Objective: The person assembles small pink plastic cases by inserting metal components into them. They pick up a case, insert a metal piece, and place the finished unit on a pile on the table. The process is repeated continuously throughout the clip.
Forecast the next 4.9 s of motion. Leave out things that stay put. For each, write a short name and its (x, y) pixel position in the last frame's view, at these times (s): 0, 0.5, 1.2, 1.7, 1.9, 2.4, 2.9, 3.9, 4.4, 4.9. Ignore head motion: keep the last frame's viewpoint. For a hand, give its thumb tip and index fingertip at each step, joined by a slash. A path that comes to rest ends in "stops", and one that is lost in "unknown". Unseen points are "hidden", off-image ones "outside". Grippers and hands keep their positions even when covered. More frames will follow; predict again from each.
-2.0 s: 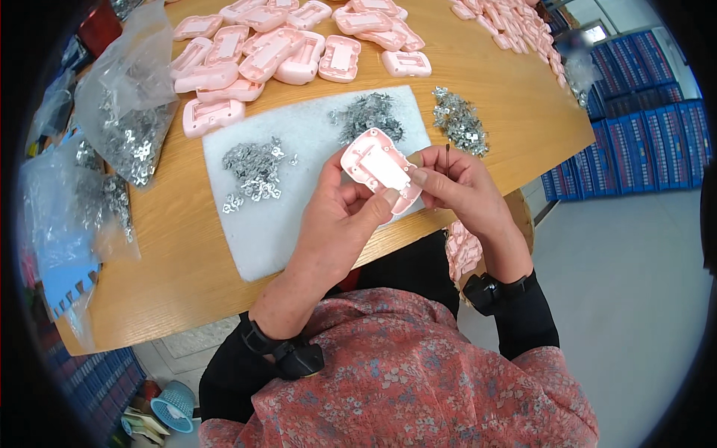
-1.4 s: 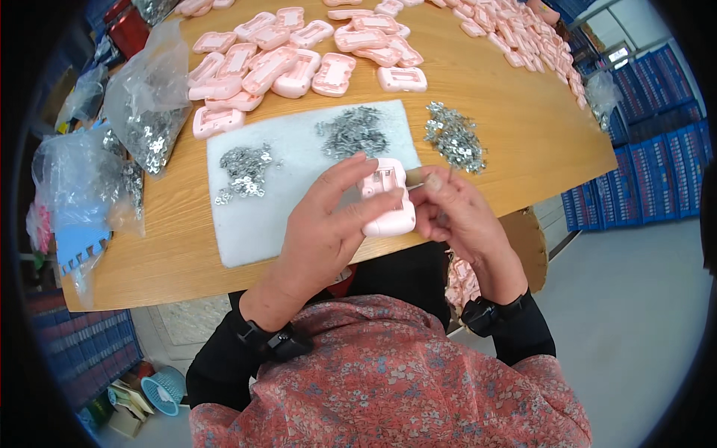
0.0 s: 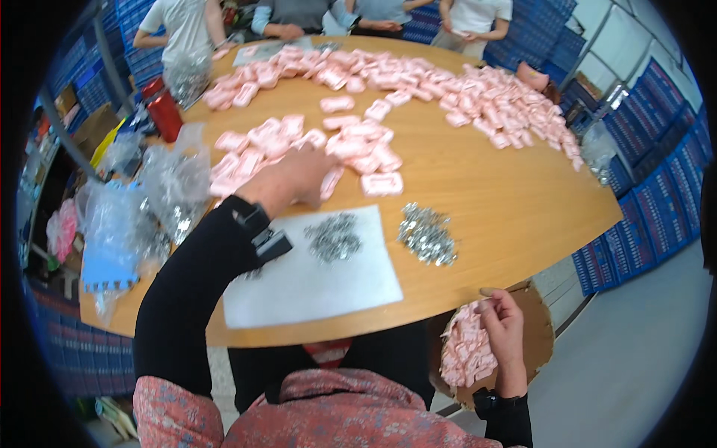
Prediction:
pink plastic case: (329, 181) (329, 158) (332, 268) (300, 279) (300, 286) (303, 287) (300, 287) (308, 288) stops
small thin screwdriver: hidden (419, 251) (375, 252) (340, 297) (413, 262) (371, 245) (397, 243) (337, 265) (336, 265) (321, 254)
left hand: (310, 204)/(335, 166) (326, 167)/(321, 160) (320, 275)/(333, 263) (302, 265)/(316, 240) (292, 259)/(316, 251) (287, 251)/(321, 256) (291, 253)/(321, 258) (291, 251)/(329, 263) (299, 255)/(331, 273) (295, 254)/(328, 269)
right hand: (484, 303)/(481, 294) (403, 253)/(404, 242) (367, 266)/(369, 250) (340, 309)/(335, 297) (397, 265)/(401, 259) (371, 249)/(368, 243) (388, 247)/(389, 240) (317, 270)/(323, 272) (320, 268)/(327, 265) (311, 269)/(317, 267)

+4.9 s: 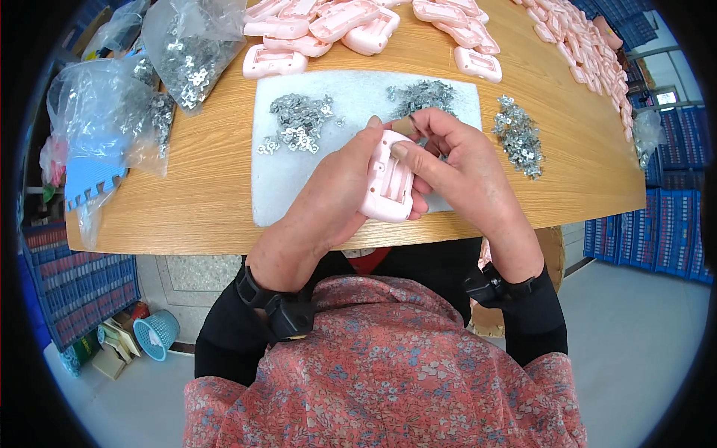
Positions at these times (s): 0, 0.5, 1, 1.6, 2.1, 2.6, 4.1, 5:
pink plastic case: (389, 177) (391, 180) (390, 180) (395, 182) (399, 184) (412, 187) (313, 221) (338, 159)
small thin screwdriver: (419, 130) (430, 135) (437, 136) (428, 129) (460, 129) (481, 142) (356, 113) (428, 142)
left hand: (374, 123)/(419, 152) (376, 122)/(424, 142) (379, 122)/(425, 151) (380, 123)/(426, 162) (385, 128)/(418, 138) (406, 158)/(419, 138) (289, 179)/(326, 157) (368, 157)/(351, 114)
right hand: (403, 147)/(406, 146) (407, 148)/(401, 147) (409, 144)/(397, 151) (403, 142)/(401, 151) (420, 151)/(412, 145) (441, 157)/(433, 149) (360, 128)/(365, 114) (391, 168)/(408, 163)

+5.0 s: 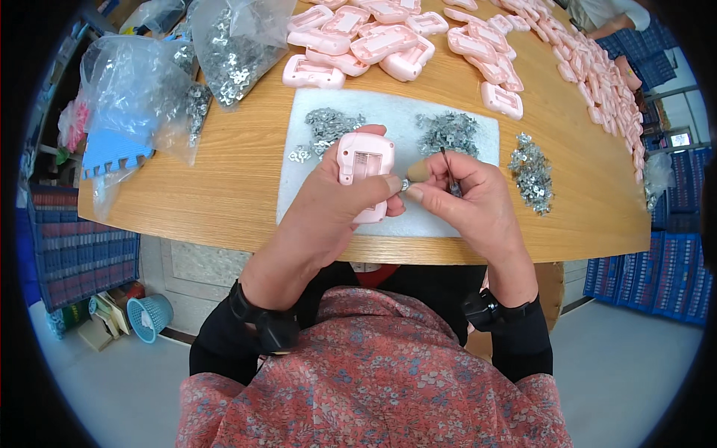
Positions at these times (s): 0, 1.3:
pink plastic case: (365, 177) (398, 211)
left hand: (395, 179)/(381, 136) (392, 184)/(401, 160)

